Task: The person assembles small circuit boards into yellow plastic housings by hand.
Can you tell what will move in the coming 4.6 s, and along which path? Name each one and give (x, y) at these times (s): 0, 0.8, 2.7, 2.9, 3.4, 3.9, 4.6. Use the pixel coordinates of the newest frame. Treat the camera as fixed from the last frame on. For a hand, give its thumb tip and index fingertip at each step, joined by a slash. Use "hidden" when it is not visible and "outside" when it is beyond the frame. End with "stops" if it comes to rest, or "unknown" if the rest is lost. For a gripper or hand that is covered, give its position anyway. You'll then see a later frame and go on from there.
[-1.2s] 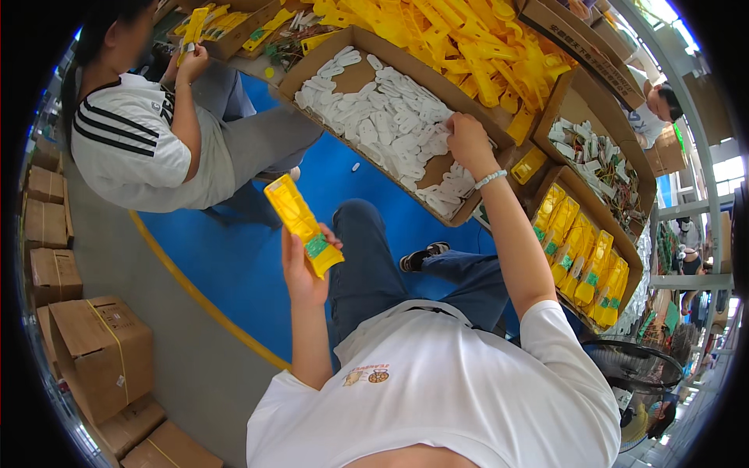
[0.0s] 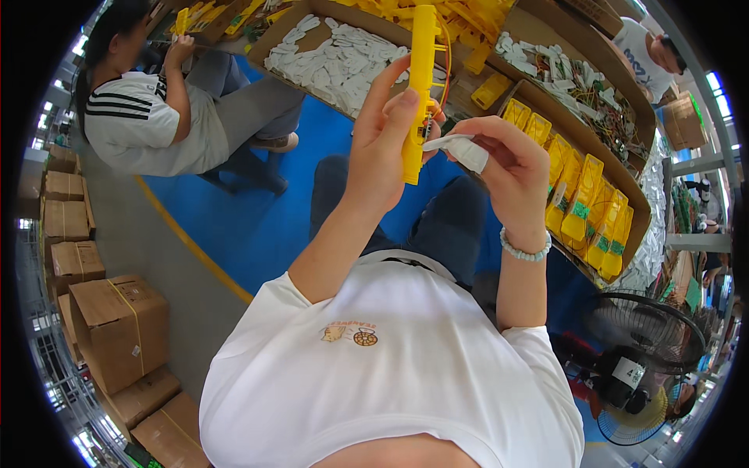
yellow plastic housing with green circuit board: (419, 94) (484, 111) (442, 105) (435, 96) (459, 104) (463, 112) (482, 125)
small white plastic piece: (442, 144) (493, 156) (428, 114) (414, 107) (440, 124) (438, 125) (450, 144)
left hand: (409, 90)/(413, 60) (475, 104)/(481, 77) (423, 95)/(456, 90) (403, 84)/(450, 78) (432, 93)/(473, 91) (428, 97)/(469, 97) (453, 100)/(497, 119)
right hand: (461, 149)/(458, 129) (516, 166)/(513, 144) (484, 136)/(481, 122) (486, 158)/(495, 135) (477, 164)/(477, 130) (475, 163)/(487, 131) (492, 171)/(483, 155)

